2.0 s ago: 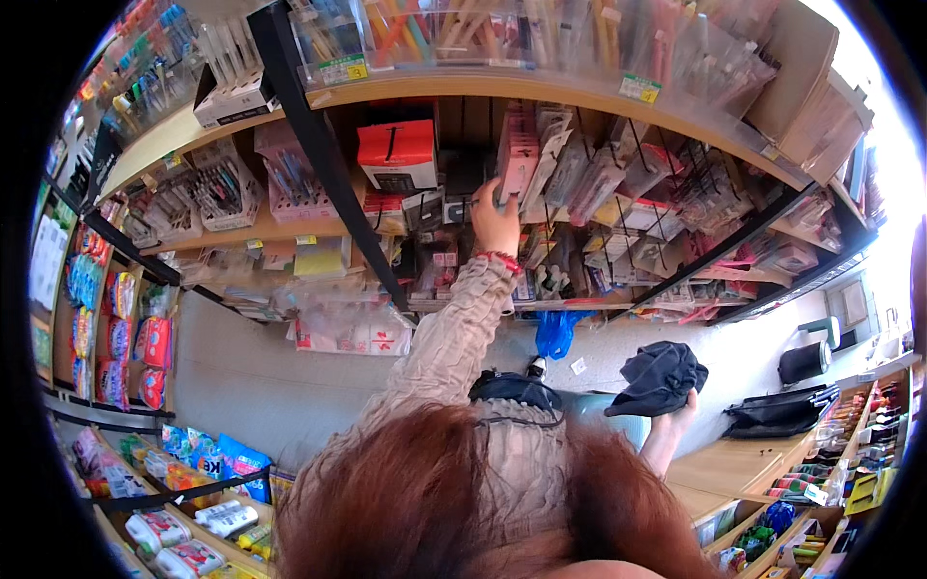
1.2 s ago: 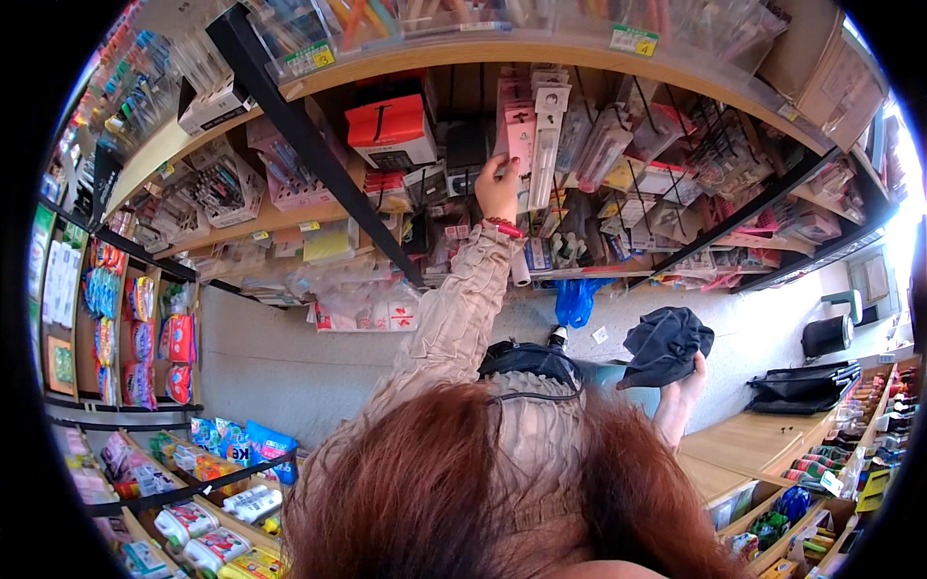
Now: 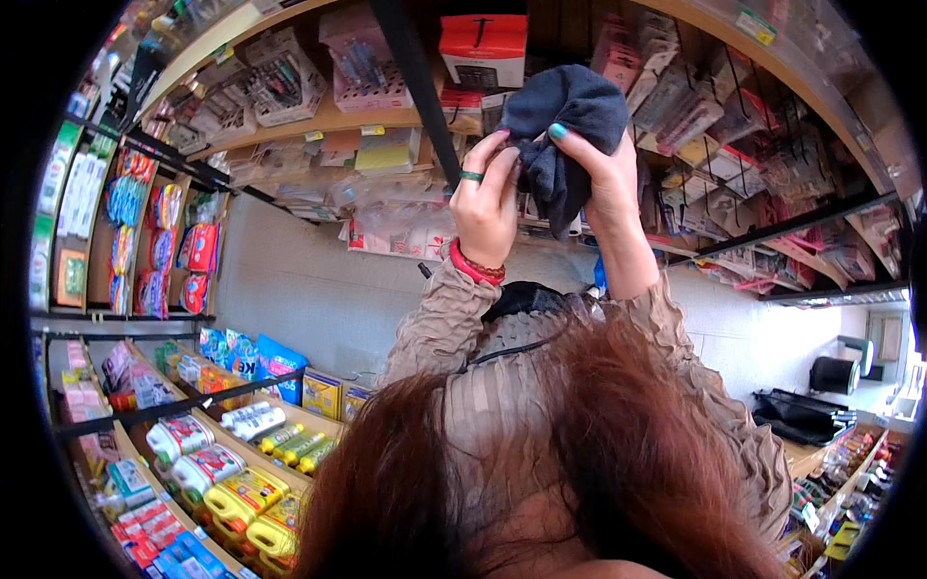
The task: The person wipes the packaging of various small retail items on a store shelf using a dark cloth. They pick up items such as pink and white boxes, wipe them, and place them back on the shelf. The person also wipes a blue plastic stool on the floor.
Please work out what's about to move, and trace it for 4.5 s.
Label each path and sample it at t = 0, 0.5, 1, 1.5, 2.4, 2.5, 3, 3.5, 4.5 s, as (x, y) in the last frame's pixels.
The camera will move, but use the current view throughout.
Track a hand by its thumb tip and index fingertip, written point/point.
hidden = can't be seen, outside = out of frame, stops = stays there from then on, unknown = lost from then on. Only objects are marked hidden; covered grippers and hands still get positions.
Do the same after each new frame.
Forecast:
dark cloth: (565, 130) (544, 123) (602, 150) (646, 132) (592, 135) (592, 145) (627, 135) (645, 122) (642, 183)
slim pink box: (513, 146) (513, 129) (567, 145) (552, 123) (562, 148) (563, 143) (585, 145) (595, 173) (625, 117)
left hand: (512, 167)/(517, 149) (495, 171)/(493, 149) (529, 184)/(532, 171) (539, 177)/(537, 171) (566, 187)/(555, 177) (571, 184)/(559, 178) (562, 209)/(562, 177) (567, 209)/(572, 168) (618, 139)/(612, 125)
right hand: (558, 136)/(583, 93) (532, 131)/(550, 98) (624, 128)/(619, 118) (643, 135)/(668, 123) (601, 118)/(603, 102) (603, 134)/(600, 116) (632, 109)/(636, 93) (633, 106)/(656, 97) (627, 193)/(661, 138)

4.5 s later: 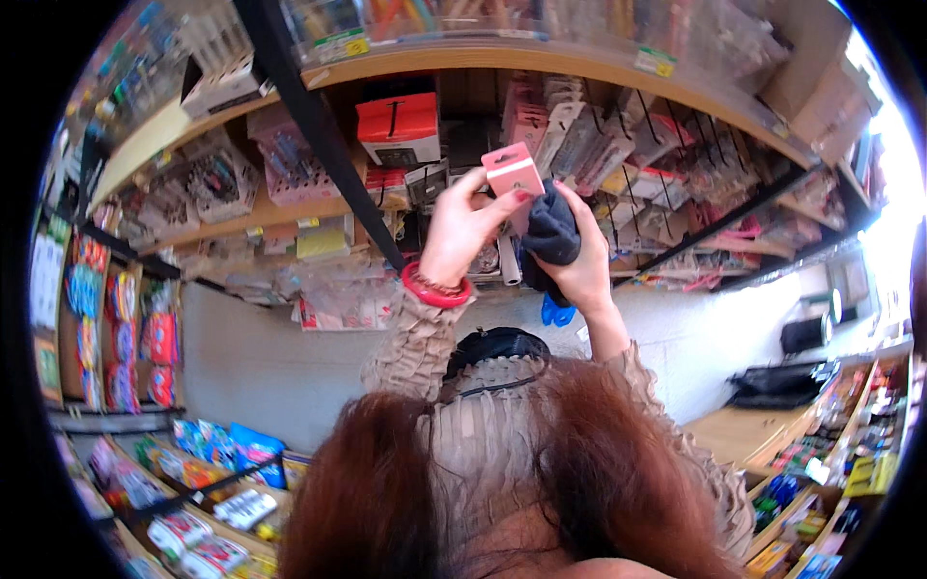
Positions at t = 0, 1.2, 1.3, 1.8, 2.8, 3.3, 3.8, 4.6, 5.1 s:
dark cloth: (550, 232) (665, 310) (656, 301) (665, 325) (665, 304) (678, 233) (672, 270) (723, 284) (705, 277)
slim pink box: (516, 181) (481, 164) (481, 143) (467, 122) stops
slim pink box: (520, 123) (520, 123) (520, 123) (520, 123) (542, 175) (678, 244) (679, 268) (698, 270) (696, 242)
left hand: (519, 196)/(514, 181) (476, 139)/(475, 143) (478, 126)/(475, 132) (510, 164)/(476, 137) (510, 199)/(505, 188) (630, 244)/(635, 237) (638, 267)/(643, 262) (638, 283)/(645, 271) (632, 259)/(636, 266)
right hand: (538, 244)/(561, 185) (662, 299)/(683, 287) (657, 292)/(677, 281) (664, 316)/(681, 308) (672, 300)/(681, 284) (667, 233)/(700, 210) (678, 254)/(685, 248) (733, 277)/(734, 266) (738, 278)/(729, 262)

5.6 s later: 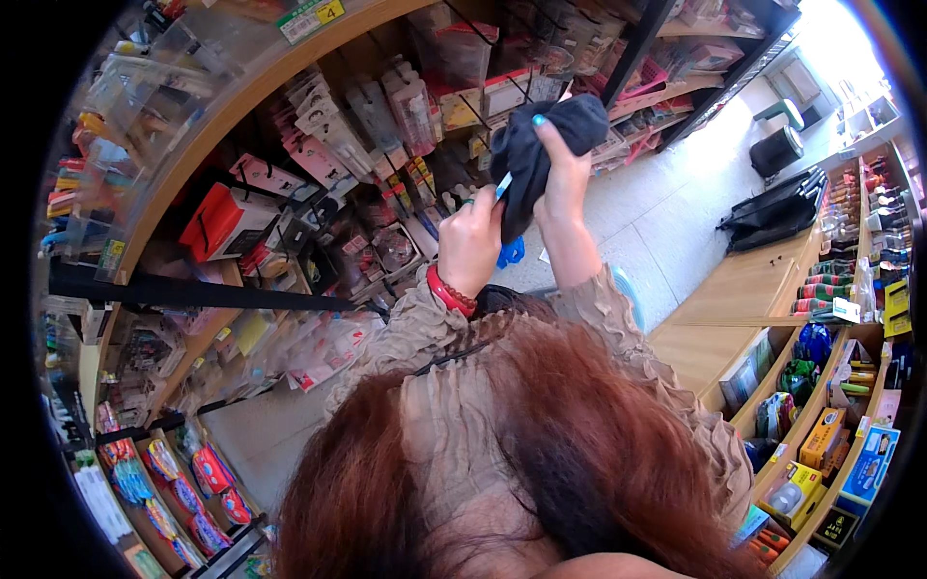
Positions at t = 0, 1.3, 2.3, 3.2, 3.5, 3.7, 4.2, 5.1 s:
dark cloth: (540, 149) (562, 191) (584, 208) (581, 212) (538, 170) (496, 148) (520, 160) (541, 150)
slim pink box: (504, 184) (301, 220) (263, 182) stops
slim pink box: hidden (323, 160) (323, 160) (342, 184) (400, 170) (448, 195) (483, 165) (512, 151)
left hand: (501, 204)/(494, 194) (277, 210)/(285, 210) (297, 195)/(270, 196) (352, 196)/(346, 189) (402, 200)/(392, 191) (452, 195)/(449, 185) (469, 199)/(462, 185) (478, 211)/(477, 203)
right hand: (536, 127)/(555, 112) (552, 180)/(579, 141) (577, 194)/(603, 167) (576, 200)/(591, 178) (537, 179)/(544, 154) (493, 147)/(498, 128) (524, 138)/(519, 123) (546, 123)/(552, 116)

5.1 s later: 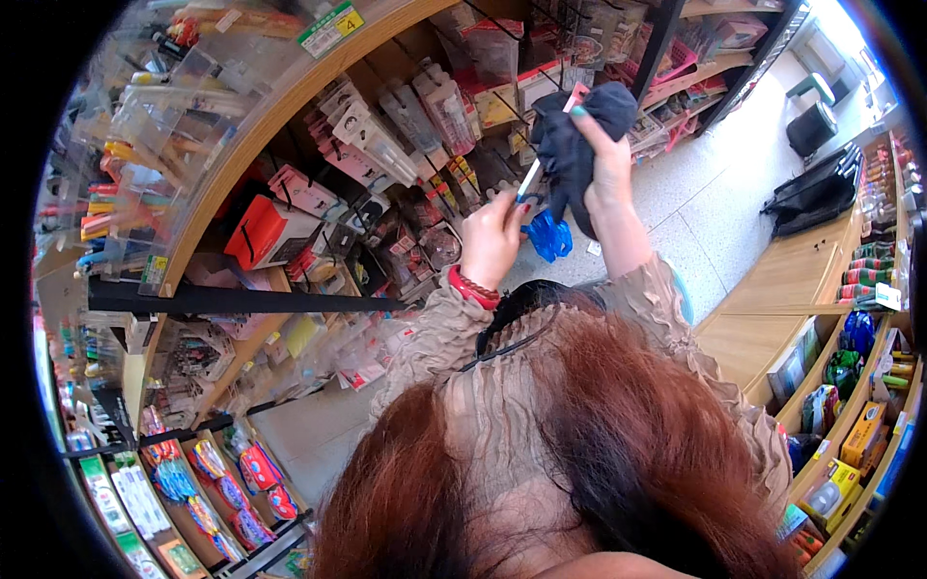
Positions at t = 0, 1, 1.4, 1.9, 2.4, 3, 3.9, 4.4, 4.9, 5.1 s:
dark cloth: (579, 142) (551, 189) (606, 185) (612, 188) (617, 192) (618, 199) (611, 196) (517, 143) (571, 138) (586, 125)
slim pink box: (550, 145) (337, 227) (332, 233) (312, 195) (303, 169) (298, 166) (290, 161) stops
slim pink box: hidden (351, 160) (351, 160) (351, 160) (351, 160) (351, 160) (372, 191) (440, 185) (517, 183) (523, 174)
left hand: (521, 207)/(520, 199) (320, 225)/(324, 215) (308, 222)/(313, 217) (303, 192)/(301, 188) (301, 168)/(289, 167) (318, 149)/(294, 150) (375, 204)/(367, 195) (483, 192)/(485, 173) (498, 226)/(493, 207) (483, 225)/(489, 214)
right hand: (582, 114)/(588, 107) (539, 192)/(553, 134) (594, 173)/(623, 134) unknown

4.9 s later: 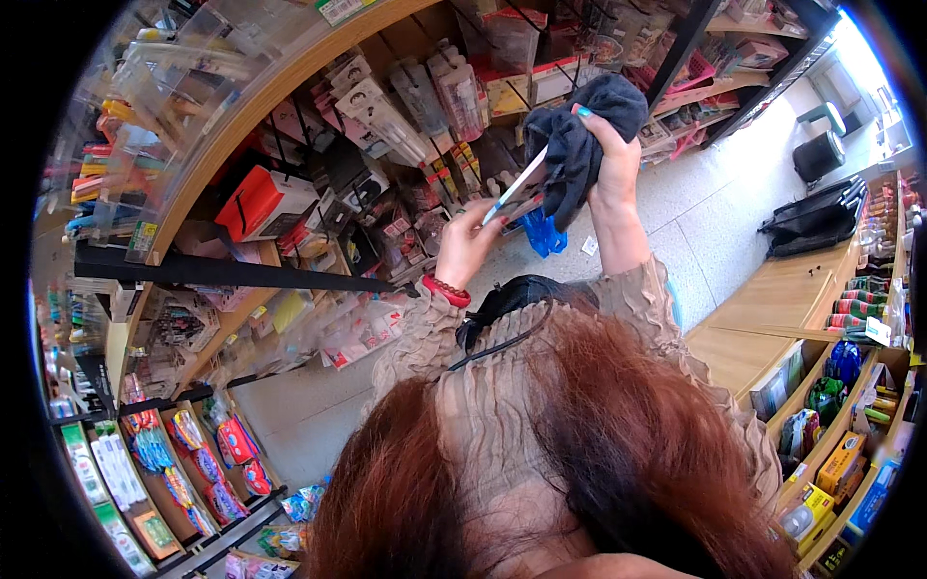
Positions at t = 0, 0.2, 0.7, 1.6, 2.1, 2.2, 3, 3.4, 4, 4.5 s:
dark cloth: (585, 138) (602, 126) (588, 137) (519, 190) (587, 194) (587, 195) (599, 206) stops
slim pink box: (524, 177) (531, 168) (539, 142) (396, 180) (330, 204) (327, 201) (298, 144) stops
slim pink box: hidden hidden hidden (348, 123) (348, 123) (348, 123) (348, 123) (354, 119) (350, 135) (368, 145)
left hand: (499, 218)/(496, 198) (484, 215)/(491, 204) (505, 199)/(511, 199) (367, 174)/(366, 159) (312, 184)/(315, 186) (312, 180)/(316, 184) (339, 143)/(303, 150) (387, 122)/(345, 129) (385, 145)/(355, 147) (379, 153)/(375, 144)
right hand: (583, 113)/(586, 105) (596, 119)/(602, 101) (585, 123)/(584, 113) (516, 196)/(515, 140) (576, 186)/(595, 146) (579, 187)/(598, 148) (594, 199)/(616, 162) (598, 201)/(619, 168) (594, 198)/(616, 165) (590, 200)/(609, 166)

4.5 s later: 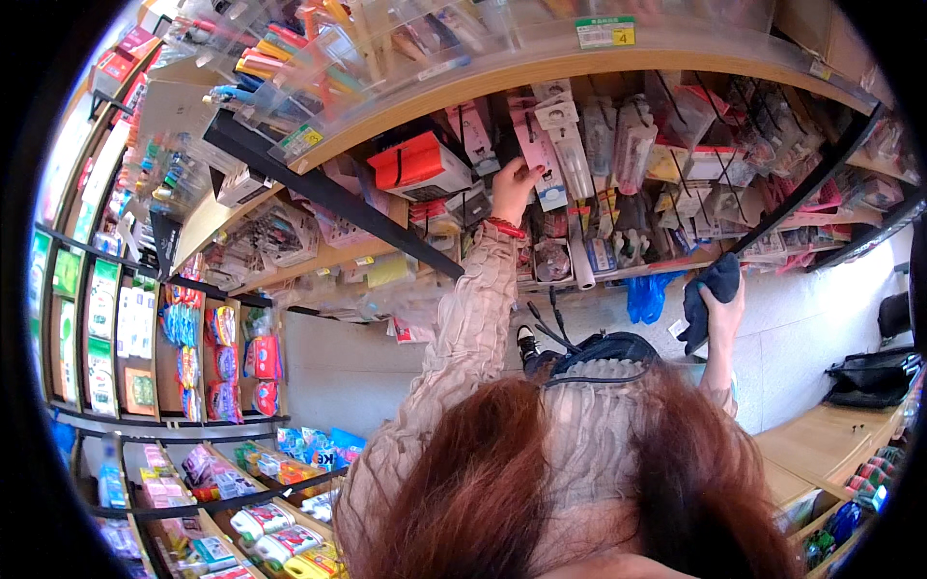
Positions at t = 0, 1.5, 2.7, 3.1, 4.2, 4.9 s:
dark cloth: (710, 295) (696, 231) (737, 252) (733, 261) (730, 226) (676, 244)
slim pink box: (540, 159) (676, 223) (747, 195) (711, 165) (722, 209) (625, 204)
left hand: (540, 169)/(539, 160) (644, 247)/(648, 235) (733, 186)/(738, 173) (701, 171)/(697, 161) (665, 262)/(666, 259) (609, 198)/(612, 194)
right hand: (706, 287)/(732, 262) (697, 216)/(707, 202) (748, 278)/(754, 245) (765, 279)/(751, 253) (723, 206)/(742, 199) (653, 259)/(683, 221)

